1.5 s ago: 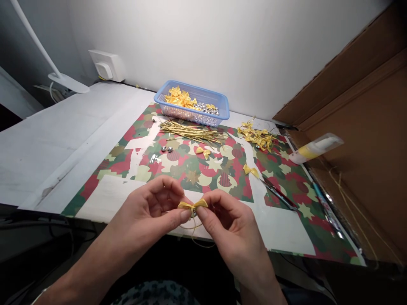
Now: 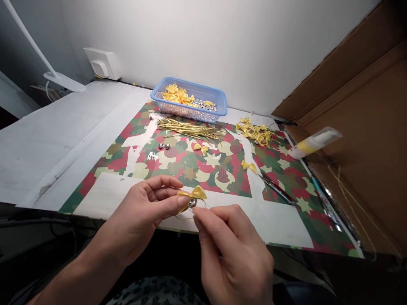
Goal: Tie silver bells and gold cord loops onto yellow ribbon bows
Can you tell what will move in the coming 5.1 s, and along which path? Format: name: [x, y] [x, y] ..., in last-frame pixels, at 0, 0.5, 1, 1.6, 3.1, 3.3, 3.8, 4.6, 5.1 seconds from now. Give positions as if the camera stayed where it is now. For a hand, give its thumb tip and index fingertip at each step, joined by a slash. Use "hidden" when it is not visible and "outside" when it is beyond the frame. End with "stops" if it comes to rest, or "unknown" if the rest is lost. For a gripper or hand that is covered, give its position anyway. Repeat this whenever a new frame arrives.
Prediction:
yellow ribbon bow with silver bell and gold loop: [193, 197] [192, 196] [192, 198] [192, 203] [192, 205] [192, 205] stops
needle with thin gold thread: [193, 210] [198, 202] [199, 204] hidden hidden hidden hidden hidden hidden
left hand: [194, 194]/[184, 185] [190, 194]/[182, 187] [192, 194]/[187, 190] [193, 202]/[186, 194] [193, 202]/[185, 197] [192, 203]/[186, 198] [192, 207]/[189, 201] [191, 209]/[183, 202] [190, 206]/[183, 200]
right hand: [205, 221]/[190, 212] [210, 215]/[196, 204] [212, 213]/[197, 205] [211, 208]/[195, 207] [211, 216]/[195, 209] [210, 216]/[194, 209] [213, 216]/[194, 206] [207, 215]/[189, 215] [212, 214]/[192, 205]

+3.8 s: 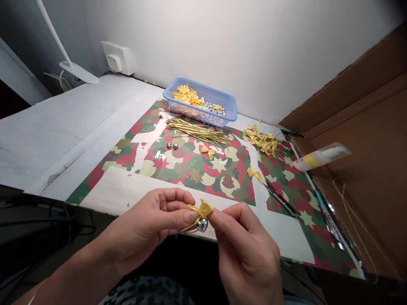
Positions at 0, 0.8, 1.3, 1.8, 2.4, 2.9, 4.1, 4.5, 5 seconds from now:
right hand: [221, 222]/[203, 210] [214, 220]/[198, 218] [219, 220]/[202, 209] [217, 221]/[201, 214] [218, 221]/[203, 213] [216, 221]/[200, 217] [217, 223]/[199, 210] [216, 221]/[199, 216] [212, 216]/[198, 222]

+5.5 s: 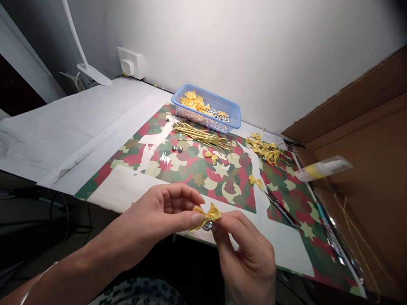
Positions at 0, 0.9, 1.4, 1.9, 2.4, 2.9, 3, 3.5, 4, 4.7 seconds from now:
yellow ribbon bow with silver bell and gold loop: [208, 216] [205, 215] [205, 217] [206, 212] [193, 199] [200, 218] [202, 219] [204, 212] [206, 213] [203, 210]
needle with thin gold thread: hidden hidden hidden hidden hidden hidden hidden [202, 230] [208, 222] [217, 212]
left hand: [211, 216]/[206, 207] [207, 212]/[201, 211] [208, 215]/[202, 214] [201, 208]/[202, 211] [188, 197]/[187, 198] [202, 215]/[194, 209] [203, 215]/[194, 210] [205, 208]/[194, 204] [209, 210]/[199, 209] [208, 202]/[195, 206]

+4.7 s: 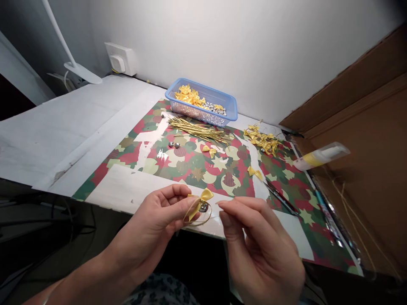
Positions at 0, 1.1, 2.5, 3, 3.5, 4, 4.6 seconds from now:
yellow ribbon bow with silver bell and gold loop: [201, 202] [203, 202] [201, 196] [201, 191] [211, 165] [232, 142] [232, 142]
needle with thin gold thread: [215, 204] [212, 206] [208, 199] [215, 185] [220, 174] hidden hidden
left hand: [206, 195]/[194, 200] [204, 198]/[195, 201] [200, 196]/[191, 196] [196, 194]/[194, 193] [213, 163]/[204, 164] [231, 139]/[223, 141] [230, 138]/[223, 140]
right hand: [225, 211]/[216, 208] [221, 211]/[213, 209] [216, 204]/[207, 200] [205, 204]/[194, 206] [228, 172]/[221, 171] [242, 152]/[232, 153] [248, 149]/[237, 150]

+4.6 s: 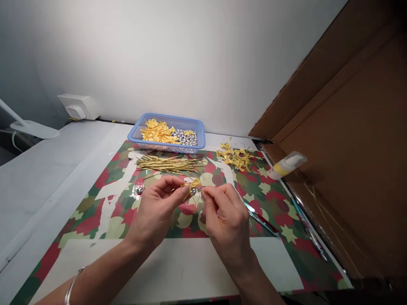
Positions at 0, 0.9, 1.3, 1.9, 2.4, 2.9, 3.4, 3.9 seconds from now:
yellow ribbon bow with silver bell and gold loop: [194, 186] [196, 191] [194, 191] [190, 186] [190, 188] [191, 190] [193, 192] [194, 196]
needle with thin gold thread: hidden hidden hidden [197, 209] [199, 203] [199, 199] hidden hidden
left hand: [190, 183]/[185, 185] [194, 188]/[190, 191] [192, 189]/[186, 192] [187, 185]/[183, 187] [188, 187]/[184, 190] [189, 188]/[185, 192] [191, 190]/[186, 194] [196, 197]/[191, 198]
right hand: [209, 192]/[200, 194] [208, 193]/[197, 198] [204, 199]/[193, 208] [208, 208]/[202, 217] [210, 202]/[202, 207] [208, 197]/[201, 202] [206, 194]/[201, 202] [208, 191]/[198, 198]

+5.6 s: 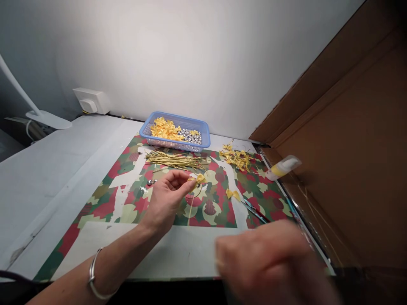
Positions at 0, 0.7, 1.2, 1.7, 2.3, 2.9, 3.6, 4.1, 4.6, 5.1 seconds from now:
yellow ribbon bow with silver bell and gold loop: [199, 180] [200, 182] [191, 176] [198, 186] [204, 193] [206, 192] [205, 192] stops
left hand: [198, 178]/[190, 180] [200, 179]/[191, 182] [190, 174]/[182, 175] [197, 180]/[187, 182] [203, 191]/[200, 187] [200, 196]/[206, 189] [196, 194]/[199, 199] [198, 193]/[202, 195] [193, 192]/[203, 200] [197, 192]/[200, 200]

